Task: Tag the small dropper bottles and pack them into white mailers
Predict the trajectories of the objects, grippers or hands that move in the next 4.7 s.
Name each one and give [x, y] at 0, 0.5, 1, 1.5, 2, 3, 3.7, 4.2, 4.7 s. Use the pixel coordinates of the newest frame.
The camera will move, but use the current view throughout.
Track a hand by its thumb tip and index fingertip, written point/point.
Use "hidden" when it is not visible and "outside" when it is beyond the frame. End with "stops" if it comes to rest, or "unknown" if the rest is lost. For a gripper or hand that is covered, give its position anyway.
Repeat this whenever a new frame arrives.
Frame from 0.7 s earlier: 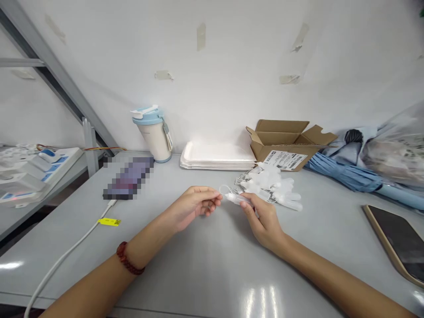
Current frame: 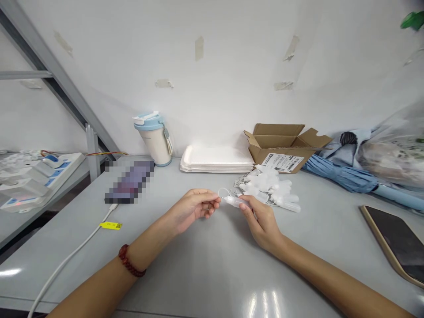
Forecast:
left hand: [218, 196]/[220, 204] [218, 196]/[220, 205] [218, 195]/[219, 205] [218, 196]/[219, 205] [221, 200]/[220, 211] stops

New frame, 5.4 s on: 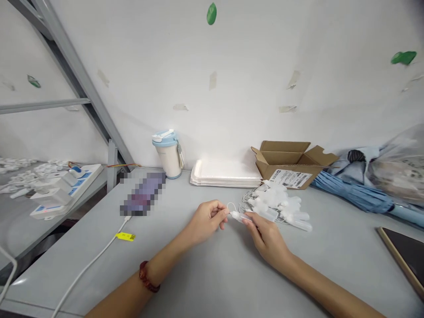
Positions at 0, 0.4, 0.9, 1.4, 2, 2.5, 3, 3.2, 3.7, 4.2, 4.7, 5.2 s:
small translucent dropper bottle: [239, 216] [239, 217] [239, 219] [220, 196] [220, 190] stops
small translucent dropper bottle: hidden hidden hidden hidden [250, 222] [248, 224] [247, 230] [247, 230] [262, 215] [255, 226] [253, 228] [251, 229]
left hand: [232, 210]/[228, 218] [231, 216]/[229, 216] [230, 213]/[227, 219] [212, 195]/[209, 202] [213, 201]/[214, 194] [225, 215]/[227, 214] [226, 218]/[230, 218] [227, 218]/[230, 218] [232, 216]/[232, 210] [234, 210]/[236, 216] [238, 221]/[239, 223] [238, 220]/[238, 226]
right hand: [246, 220]/[242, 221] [247, 220]/[244, 225] [247, 221]/[242, 223] [241, 228]/[245, 225] [253, 228]/[252, 225] [251, 230]/[247, 227] [251, 234]/[245, 230] [256, 237]/[246, 232] [263, 216]/[257, 214] [257, 224]/[250, 225] [254, 227]/[248, 224] [253, 229]/[246, 222]

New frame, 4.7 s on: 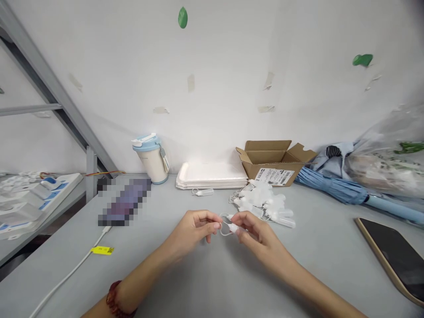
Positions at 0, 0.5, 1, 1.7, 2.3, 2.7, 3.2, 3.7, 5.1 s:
small translucent dropper bottle: [236, 229] [235, 230] [235, 230] [233, 233] [232, 236] [231, 232] [232, 237] [231, 232] [209, 196]
left hand: [221, 223]/[223, 225] [221, 222]/[222, 228] [222, 223]/[222, 230] [223, 228]/[222, 234] [224, 231]/[223, 236] [225, 231]/[226, 227] [225, 231]/[224, 240] [218, 216]/[225, 235] [200, 201]/[200, 196]
right hand: [238, 228]/[232, 225] [236, 230]/[230, 224] [235, 230]/[230, 224] [236, 235]/[231, 237] [234, 239]/[234, 242] [235, 233]/[235, 238] [234, 237]/[235, 244] [235, 232]/[238, 238] [240, 229]/[233, 223]

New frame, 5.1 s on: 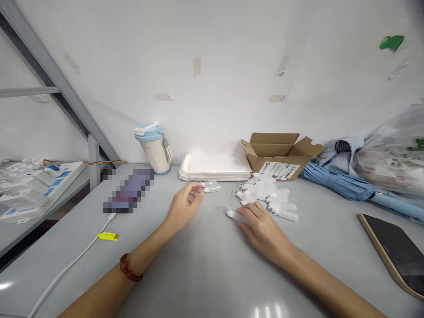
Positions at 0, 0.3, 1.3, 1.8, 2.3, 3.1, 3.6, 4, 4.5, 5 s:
left hand: [204, 193]/[203, 188] [213, 203]/[218, 206] [218, 210]/[219, 217] [218, 211]/[219, 218] [218, 210]/[219, 216] [218, 207]/[219, 214] [218, 209]/[219, 215] [218, 210]/[219, 215] [221, 215]/[220, 222] [225, 221]/[223, 224]

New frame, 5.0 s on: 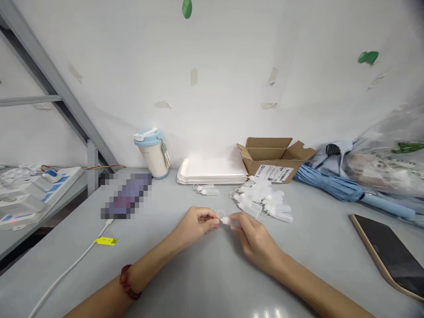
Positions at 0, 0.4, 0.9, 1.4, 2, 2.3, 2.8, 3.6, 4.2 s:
small translucent dropper bottle: [230, 221] [231, 221] [232, 223] [231, 220] [209, 197] [206, 197] [213, 201] stops
small translucent dropper bottle: hidden hidden hidden hidden hidden hidden hidden [242, 200] [235, 209]
left hand: [222, 223]/[221, 226] [219, 220]/[218, 223] [222, 221]/[220, 228] [223, 222]/[221, 224] [197, 197]/[199, 199] [194, 195]/[195, 198] [195, 201]/[194, 191] [198, 200]/[196, 199] [222, 217]/[221, 224]
right hand: [238, 226]/[229, 223] [240, 225]/[229, 220] [243, 228]/[229, 223] [240, 225]/[230, 220] [242, 209]/[241, 200] [242, 210]/[239, 200] [246, 207]/[239, 201] [254, 200]/[247, 196] [248, 209]/[241, 203]

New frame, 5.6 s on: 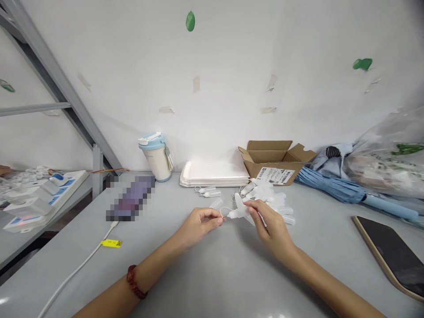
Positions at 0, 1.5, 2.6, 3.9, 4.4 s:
small translucent dropper bottle: [238, 213] [237, 213] [233, 221] [231, 219] [217, 212]
left hand: [225, 219]/[225, 225] [224, 219]/[224, 224] [223, 226]/[222, 232] [220, 218]/[221, 228] [207, 211]/[203, 220]
right hand: [250, 210]/[243, 207] [250, 211]/[242, 209] [245, 221]/[238, 217] [240, 220]/[238, 218] [232, 230]/[230, 214]

